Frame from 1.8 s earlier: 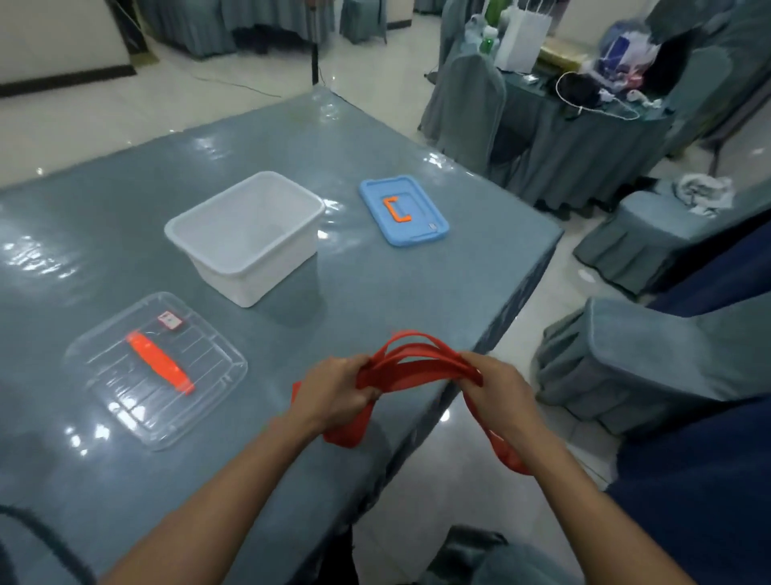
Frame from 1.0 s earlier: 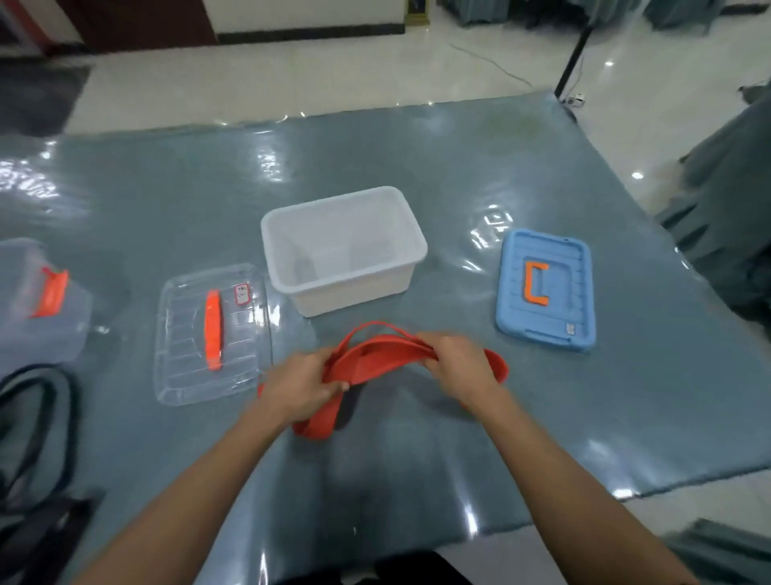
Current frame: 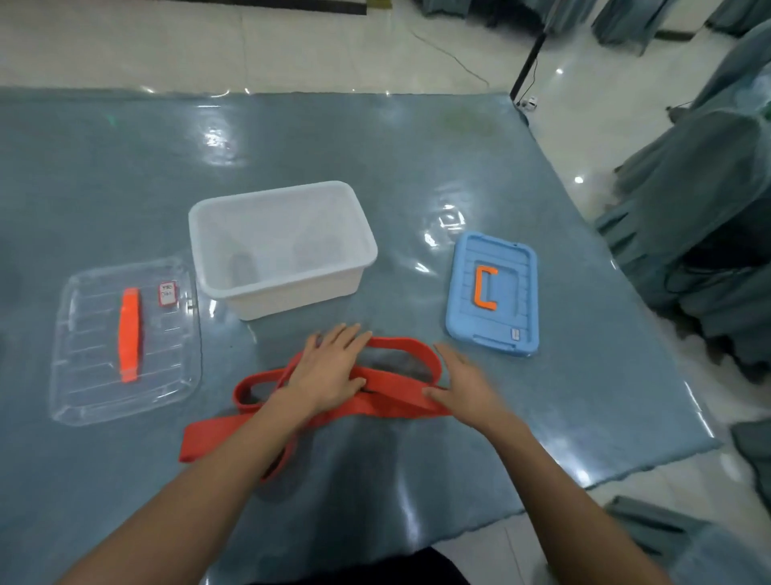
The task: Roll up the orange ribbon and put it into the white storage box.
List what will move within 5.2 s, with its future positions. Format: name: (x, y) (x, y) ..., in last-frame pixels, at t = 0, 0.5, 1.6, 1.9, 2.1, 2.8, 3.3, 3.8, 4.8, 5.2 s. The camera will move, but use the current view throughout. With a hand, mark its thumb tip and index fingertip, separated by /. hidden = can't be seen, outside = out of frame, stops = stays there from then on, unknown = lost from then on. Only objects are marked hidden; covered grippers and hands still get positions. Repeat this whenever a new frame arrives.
orange ribbon: (367, 396) (371, 399) (407, 376) (401, 381) (401, 383) (390, 386) (391, 388) (395, 374) (367, 376) (387, 367)
left hand: (363, 379)/(366, 329) (365, 378)/(361, 365) (411, 290)/(403, 286) (431, 317)/(415, 299) (427, 339)/(414, 316) (384, 328)/(387, 323) (392, 294)/(404, 309) (400, 297)/(399, 272) (398, 321)/(398, 310) (417, 310)/(420, 273)
right hand: (429, 397)/(434, 352) (451, 375)/(421, 353) (436, 272)/(430, 249) (436, 282)/(430, 262) (429, 291)/(424, 274) (415, 317)/(407, 285) (425, 278)/(435, 279) (407, 276)/(410, 283) (403, 320)/(394, 297) (417, 290)/(409, 264)

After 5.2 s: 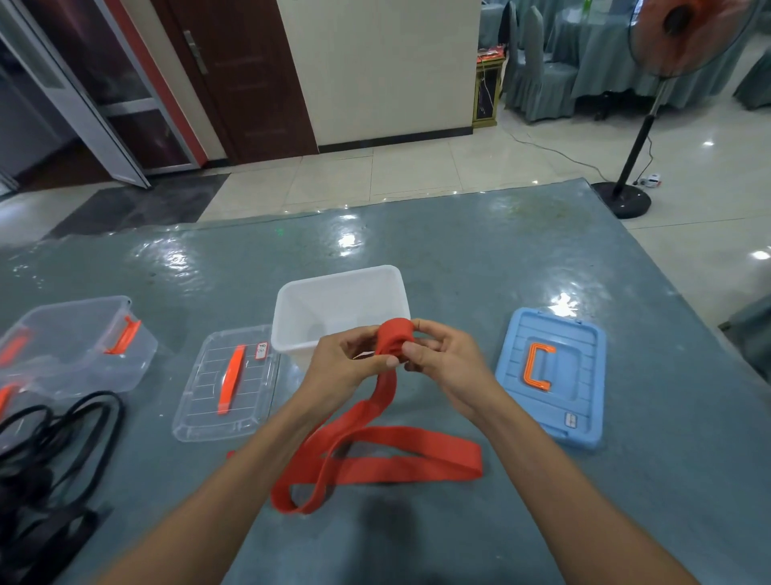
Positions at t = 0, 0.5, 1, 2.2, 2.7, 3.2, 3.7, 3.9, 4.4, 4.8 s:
orange ribbon: (367, 410) (362, 419) (367, 415) (371, 411) (363, 416) (383, 416) (376, 411) (385, 401) (366, 404) (378, 392)
left hand: (397, 361)/(399, 329) (389, 386)/(385, 368) (403, 347)/(395, 320) (396, 354)/(394, 320) (398, 365)/(404, 338) (401, 360)/(398, 324) (398, 351)/(397, 312) (393, 336)/(386, 304) (387, 354)/(385, 321) (403, 332)/(397, 298)
right hand: (401, 346)/(402, 324) (391, 380)/(381, 344) (403, 349)/(392, 329) (412, 348)/(409, 323) (404, 367)/(400, 335) (407, 355)/(409, 330) (403, 351)/(402, 321) (409, 333)/(407, 307) (402, 353)/(405, 310) (406, 335)/(405, 297)

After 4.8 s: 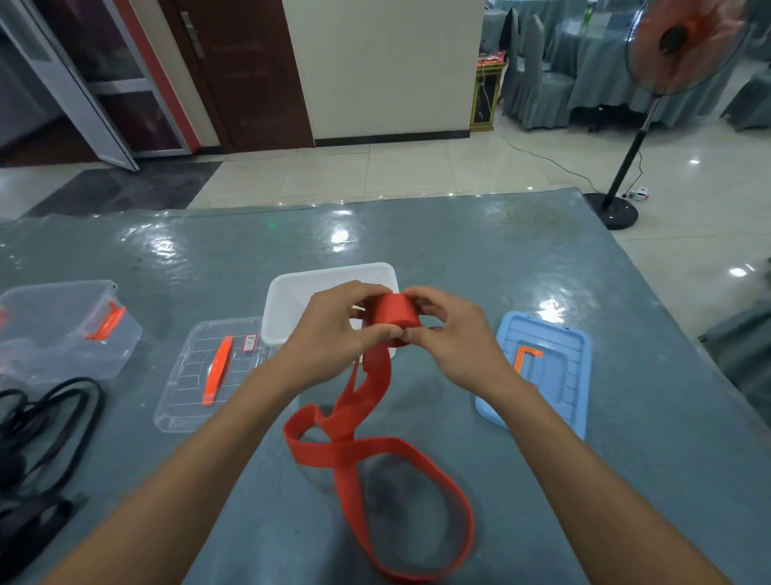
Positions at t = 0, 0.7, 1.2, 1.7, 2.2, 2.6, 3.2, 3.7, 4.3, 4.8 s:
orange ribbon: (371, 388) (366, 375) (373, 308) (335, 299) (303, 331) (347, 359) (367, 350) (372, 350) (370, 337) (378, 331)
left hand: (399, 329)/(394, 295) (370, 291)/(366, 262) (285, 199)/(278, 175) (275, 192)/(269, 176) (296, 257)/(298, 228) (353, 331)/(349, 314) (370, 326)/(368, 290) (369, 340)/(372, 319) (363, 329)/(364, 300) (375, 321)/(371, 284)
right hand: (401, 333)/(402, 295) (381, 362)/(391, 342) (381, 275)/(370, 287) (377, 357)/(370, 331) (359, 316)/(365, 274) (363, 334)/(357, 290) (393, 315)/(397, 288) (377, 346)/(375, 303) (384, 323)/(385, 298) (394, 320)/(394, 287)

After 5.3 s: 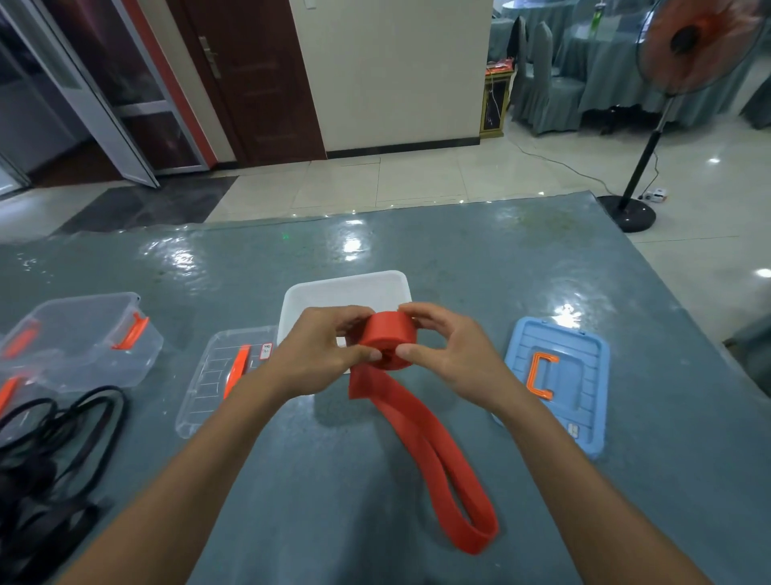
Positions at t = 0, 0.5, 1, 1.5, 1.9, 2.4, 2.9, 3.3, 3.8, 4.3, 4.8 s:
orange ribbon: (388, 356) (395, 340) (392, 355) (402, 337) (384, 302) (359, 223) (326, 235) (347, 302) (371, 336) (370, 337) (381, 330)
left hand: (379, 354)/(381, 326) (388, 332)/(383, 296) (388, 353)/(393, 320) (400, 328)/(398, 296) (382, 281)/(379, 253) (358, 198)/(347, 170) (309, 211)/(300, 191) (345, 295)/(340, 270) (372, 337)/(370, 298) (361, 342)/(359, 311) (370, 337)/(369, 297)
right hand: (398, 350)/(399, 309) (416, 326)/(418, 296) (400, 357)/(397, 313) (424, 330)/(422, 298) (392, 384)/(399, 341) (340, 388)/(350, 340) (387, 394)/(384, 367) (379, 311)/(392, 262) (386, 333)/(384, 296) (385, 344)/(391, 301) (399, 328)/(404, 294)

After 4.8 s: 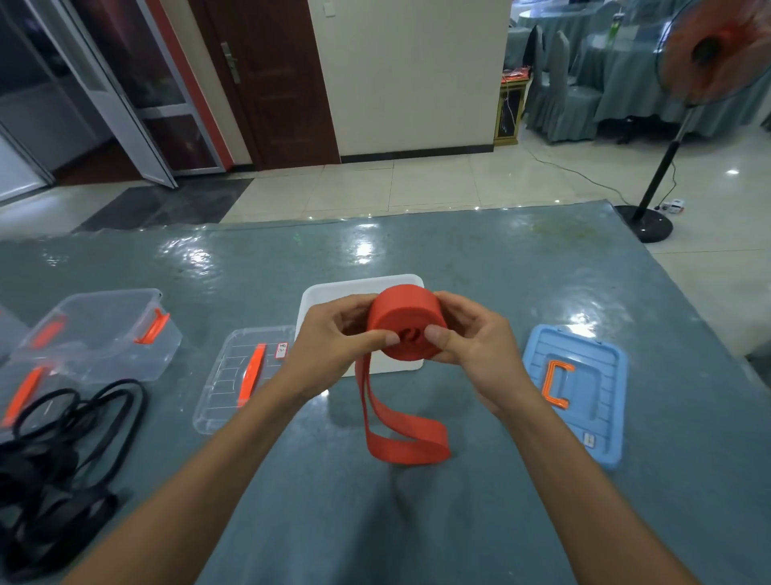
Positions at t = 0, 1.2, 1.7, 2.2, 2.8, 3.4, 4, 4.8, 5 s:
orange ribbon: (405, 332) (416, 343) (411, 335) (414, 347) (417, 341) (422, 360) (434, 322) (418, 362) (425, 347)
left hand: (394, 338)/(394, 299) (400, 344)/(399, 313) (404, 336)/(400, 300) (401, 353)/(400, 322) (404, 359)/(405, 328) (413, 368)/(414, 337) (409, 337)/(411, 313) (411, 334)/(417, 325) (416, 322)/(424, 303)
right hand: (422, 330)/(428, 297) (433, 341)/(442, 311) (426, 340)/(431, 295) (416, 342)/(420, 299) (438, 335)/(438, 310) (426, 347)/(426, 300) (467, 317)/(469, 287) (423, 368)/(415, 312) (430, 353)/(435, 301)

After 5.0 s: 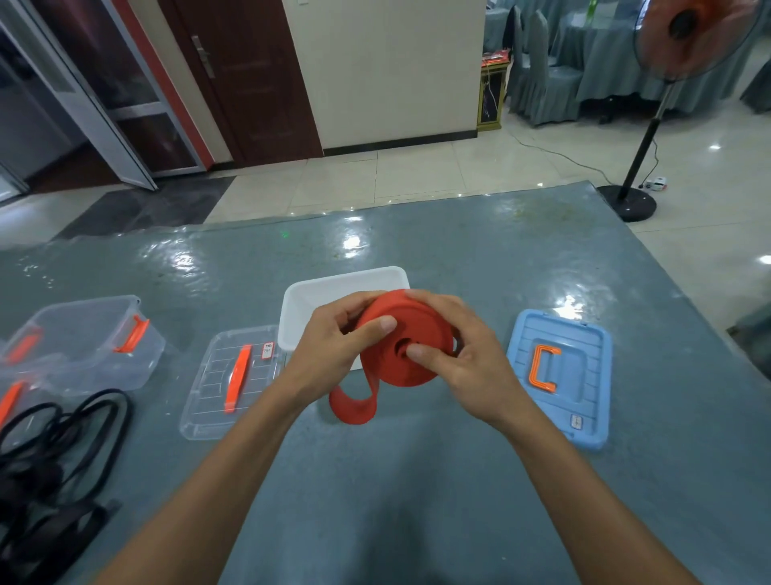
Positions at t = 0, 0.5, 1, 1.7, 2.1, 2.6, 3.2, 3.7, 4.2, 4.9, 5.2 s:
orange ribbon: (401, 341) (393, 330) (397, 361) (377, 324) (360, 325) (342, 292) (339, 329) (341, 332) (335, 327) stops
left hand: (390, 316)/(399, 296) (370, 319)/(381, 315) (386, 330)/(393, 335) (344, 298)/(362, 295) (325, 296)/(334, 296) (313, 296)/(323, 290) (325, 336)/(325, 339) (325, 335)/(328, 337) (313, 310)/(318, 314) (217, 438)/(223, 419) (72, 545)/(86, 515)
right hand: (406, 347)/(409, 293) (413, 338)/(426, 293) (407, 351)/(397, 313) (373, 371)/(392, 297) (354, 362)/(363, 308) (339, 317)/(341, 284) (340, 349)/(338, 323) (345, 351)/(338, 323) (353, 316)/(349, 302) (240, 423)/(236, 403) (105, 531)/(108, 499)

